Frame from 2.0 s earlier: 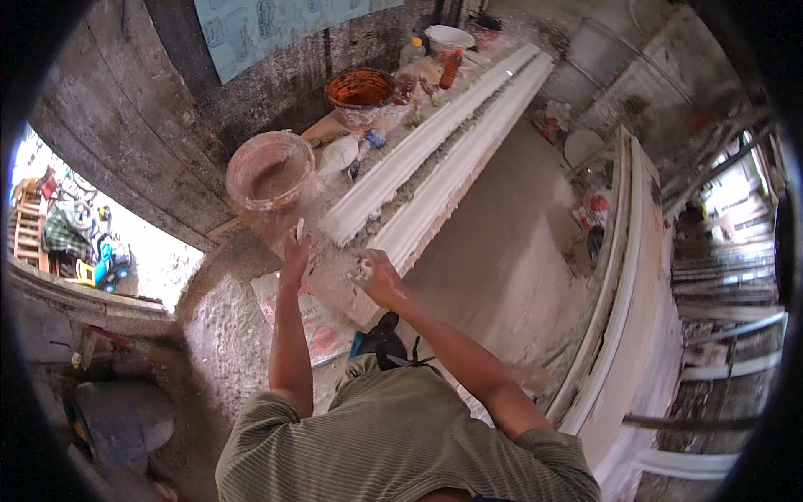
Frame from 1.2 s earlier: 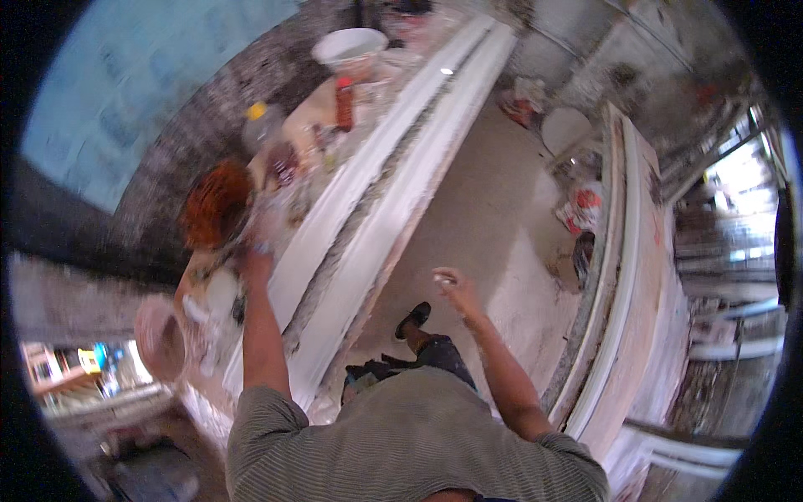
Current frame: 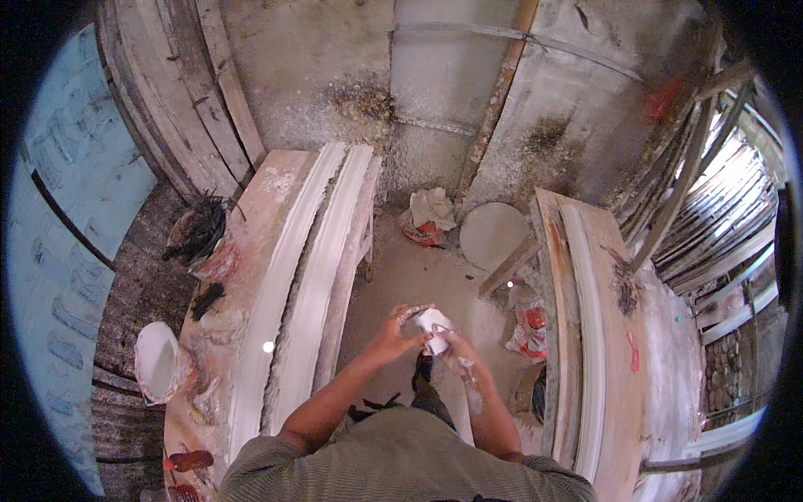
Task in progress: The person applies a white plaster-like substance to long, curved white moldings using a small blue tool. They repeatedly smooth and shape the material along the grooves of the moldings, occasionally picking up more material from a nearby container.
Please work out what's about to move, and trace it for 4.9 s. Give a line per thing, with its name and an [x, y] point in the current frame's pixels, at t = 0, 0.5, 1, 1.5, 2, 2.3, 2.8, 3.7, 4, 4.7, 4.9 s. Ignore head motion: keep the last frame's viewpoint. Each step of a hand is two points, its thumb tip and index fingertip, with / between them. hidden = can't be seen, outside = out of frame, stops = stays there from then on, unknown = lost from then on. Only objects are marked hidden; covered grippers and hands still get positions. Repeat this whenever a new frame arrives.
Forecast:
small blue scraper: [433, 329] [451, 193] [436, 141] [383, 116] [317, 130] [301, 166] [259, 222] [324, 136] [321, 139] [302, 175] [296, 188]
lump of white plaster: hidden hidden hidden hidden hidden hidden hidden [284, 274] [289, 275] [279, 311] [279, 295]
left hand: [434, 340]/[428, 308] [416, 218]/[405, 204] [368, 155]/[366, 153] [342, 177]/[339, 183] [353, 201]/[348, 204] [335, 232]/[331, 234] [270, 272]/[279, 268] [273, 279]/[274, 276] [279, 281]/[281, 276] [270, 317]/[271, 314] [271, 300]/[272, 299]
right hand: [438, 332]/[430, 324] [456, 195]/[447, 194] [441, 135]/[434, 138] [379, 135]/[382, 139] [318, 148]/[315, 145] [305, 180]/[306, 180] [266, 249]/[264, 252] [329, 148]/[335, 145] [328, 154]/[330, 149] [323, 172]/[323, 166] [311, 198]/[310, 191]

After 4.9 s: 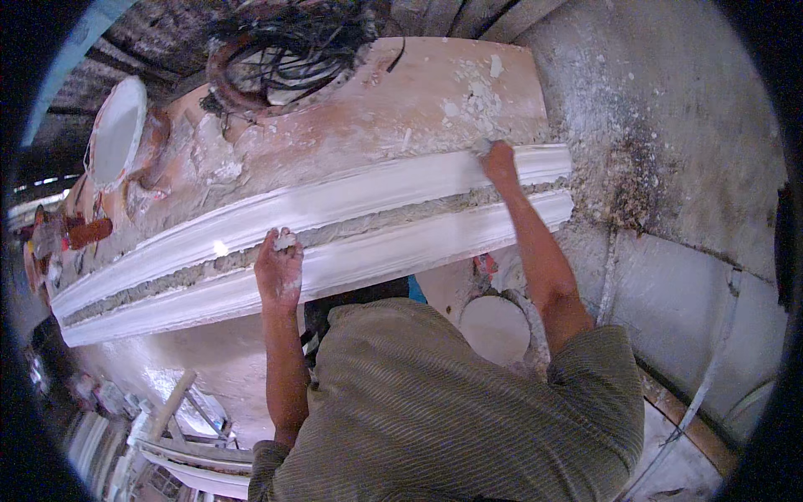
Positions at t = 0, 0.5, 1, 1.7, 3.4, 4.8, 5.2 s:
small blue scraper: [482, 148] [247, 183] [256, 271] [565, 186] [523, 182] [226, 252] [272, 271]
lump of white plaster: [285, 240] [235, 273] [262, 259] [304, 238] [275, 224] [202, 289] [204, 254]
left hand: [270, 235]/[275, 230] [222, 271]/[228, 264] [239, 243]/[250, 236] [288, 234]/[297, 224] [256, 223]/[269, 211] [192, 283]/[200, 272] [187, 249]/[197, 240]
right hand: [480, 157]/[490, 152] [254, 190]/[257, 180] [272, 276]/[260, 260] [558, 190]/[567, 193] [521, 194]/[530, 182] [224, 257]/[230, 240] [286, 280]/[273, 263]

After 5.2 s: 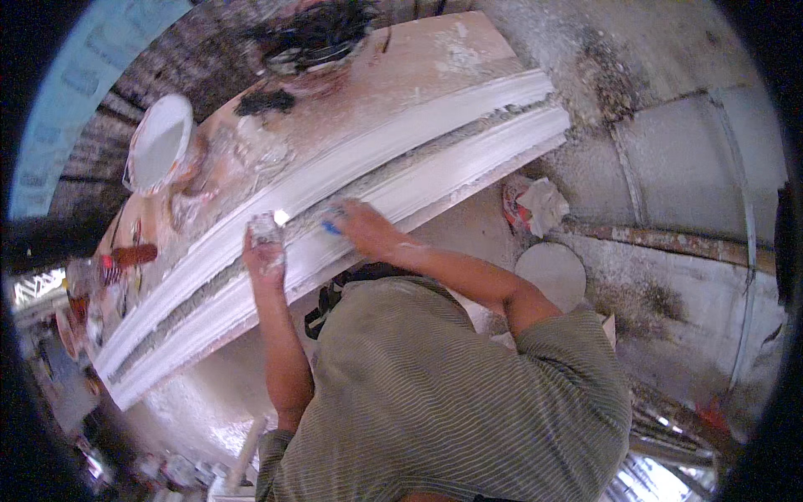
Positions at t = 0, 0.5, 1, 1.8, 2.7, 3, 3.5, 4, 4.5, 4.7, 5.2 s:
small blue scraper: [335, 220] [512, 121] [418, 165] [247, 287] [283, 233] [319, 205] [469, 84] [343, 144] [215, 250] [259, 237] [419, 95]
lump of white plaster: [263, 230] [274, 227] [244, 279] hidden [237, 299] [235, 305] [269, 248] [277, 254] [238, 273] [254, 245] [288, 272]
left hand: [246, 229]/[254, 218] [255, 223]/[263, 216] [227, 276]/[232, 268] [238, 273]/[251, 269] [220, 295]/[225, 285] [219, 301]/[224, 292] [251, 247]/[259, 238] [262, 250]/[268, 242] [213, 256]/[225, 243] [235, 239]/[241, 231] [271, 271]/[277, 263]
right hand: [351, 224]/[335, 211] [510, 126]/[519, 126] [414, 174]/[427, 168] [262, 291]/[248, 281] [295, 240]/[296, 236] [323, 208]/[332, 199] [467, 93]/[476, 94] [349, 146]/[353, 147] [227, 243]/[221, 233] [279, 235]/[264, 223] [417, 101]/[421, 96]

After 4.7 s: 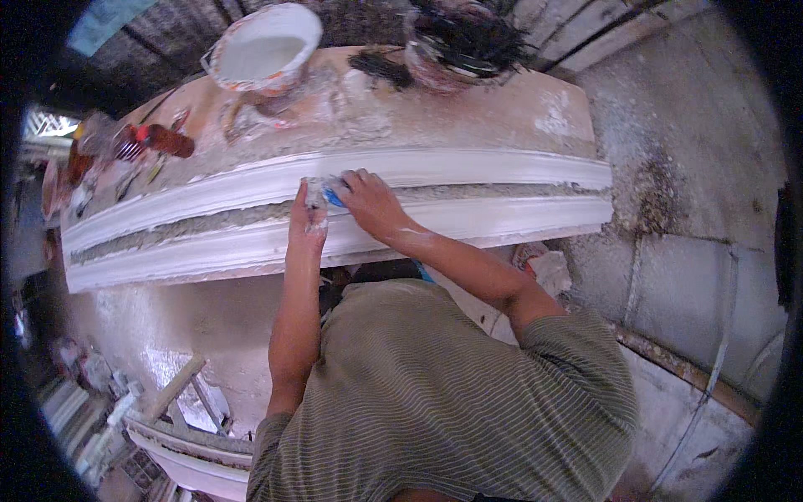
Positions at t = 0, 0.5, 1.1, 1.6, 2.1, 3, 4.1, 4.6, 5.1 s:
small blue scraper: [333, 192] [516, 141] [242, 142] [244, 153] [214, 232] [411, 207] [325, 209] [309, 201] [257, 210]
lump of white plaster: [316, 196] [346, 240] [222, 290] [190, 285] [211, 245] [226, 239] [160, 257] [158, 254] [146, 283]
left hand: [300, 180]/[310, 175] [332, 232]/[336, 226] [214, 279]/[216, 276] [180, 279]/[185, 272] [197, 223]/[215, 219] [219, 230]/[223, 222] [154, 252]/[160, 246] [153, 248]/[158, 244] [139, 277]/[143, 270]
right hand: [354, 200]/[345, 182] [512, 145]/[516, 142] [244, 150]/[251, 144] [234, 165]/[243, 161] [221, 237]/[214, 222] [404, 212]/[414, 216] [306, 215]/[322, 216] [292, 206]/[311, 206] [255, 219]/[265, 216]

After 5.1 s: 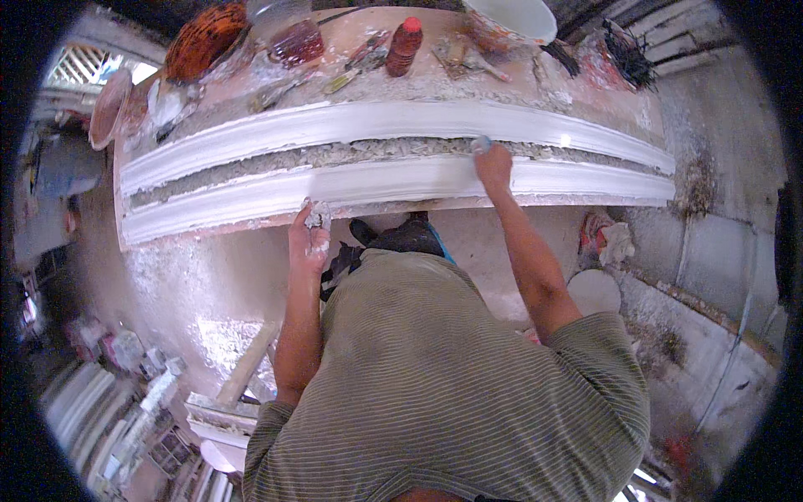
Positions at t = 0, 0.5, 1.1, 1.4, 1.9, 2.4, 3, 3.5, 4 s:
small blue scraper: [482, 146] [405, 140] [403, 153] [314, 154] [451, 126] [538, 115] [441, 90] [347, 91] [208, 127]
lump of white plaster: [317, 216] [303, 227] [292, 233] [310, 206] [323, 144] [338, 182] [236, 228] [185, 279] [130, 258]
left hand: [309, 207]/[313, 199] [289, 220]/[293, 212] [279, 227]/[284, 219] [291, 194]/[303, 187] [316, 138]/[315, 133] [325, 171]/[329, 168] [223, 229]/[226, 219] [176, 280]/[178, 274] [125, 255]/[128, 246]
right hand: [481, 153]/[488, 152] [403, 148]/[425, 138] [402, 166]/[411, 160] [318, 162]/[326, 152] [458, 140]/[455, 127] [531, 120]/[539, 124] [430, 99]/[436, 102] [342, 99]/[350, 99] [205, 137]/[217, 129]

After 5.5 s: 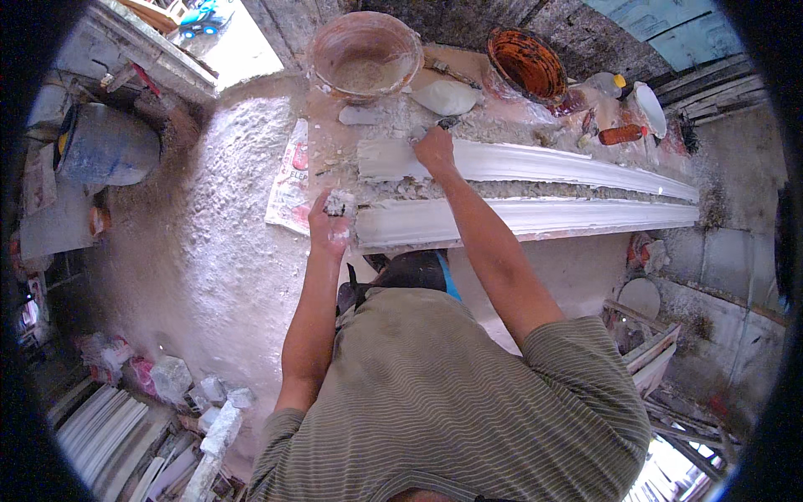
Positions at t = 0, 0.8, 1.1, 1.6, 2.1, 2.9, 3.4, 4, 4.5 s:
small blue scraper: [418, 134] [373, 150] [377, 135] [517, 138] [594, 151] [589, 152] [461, 132] [392, 179] [592, 199]
lump of white plaster: [339, 203] [316, 181] [331, 209] [376, 199] [484, 181] [513, 176] [421, 244] [395, 227] [501, 193]
left hand: [328, 192]/[339, 188] [318, 170]/[313, 162] [343, 206]/[332, 193] [378, 194]/[369, 182] [485, 173]/[477, 163] [509, 167]/[504, 161] [415, 238]/[408, 232] [382, 216]/[389, 207] [494, 184]/[496, 179]
right hand: [409, 143]/[418, 141] [378, 161]/[382, 152] [388, 146]/[392, 141] [518, 148]/[520, 146] [594, 156]/[593, 158] [589, 154]/[591, 154] [463, 146]/[467, 138] [400, 189]/[390, 172] [593, 209]/[596, 198]

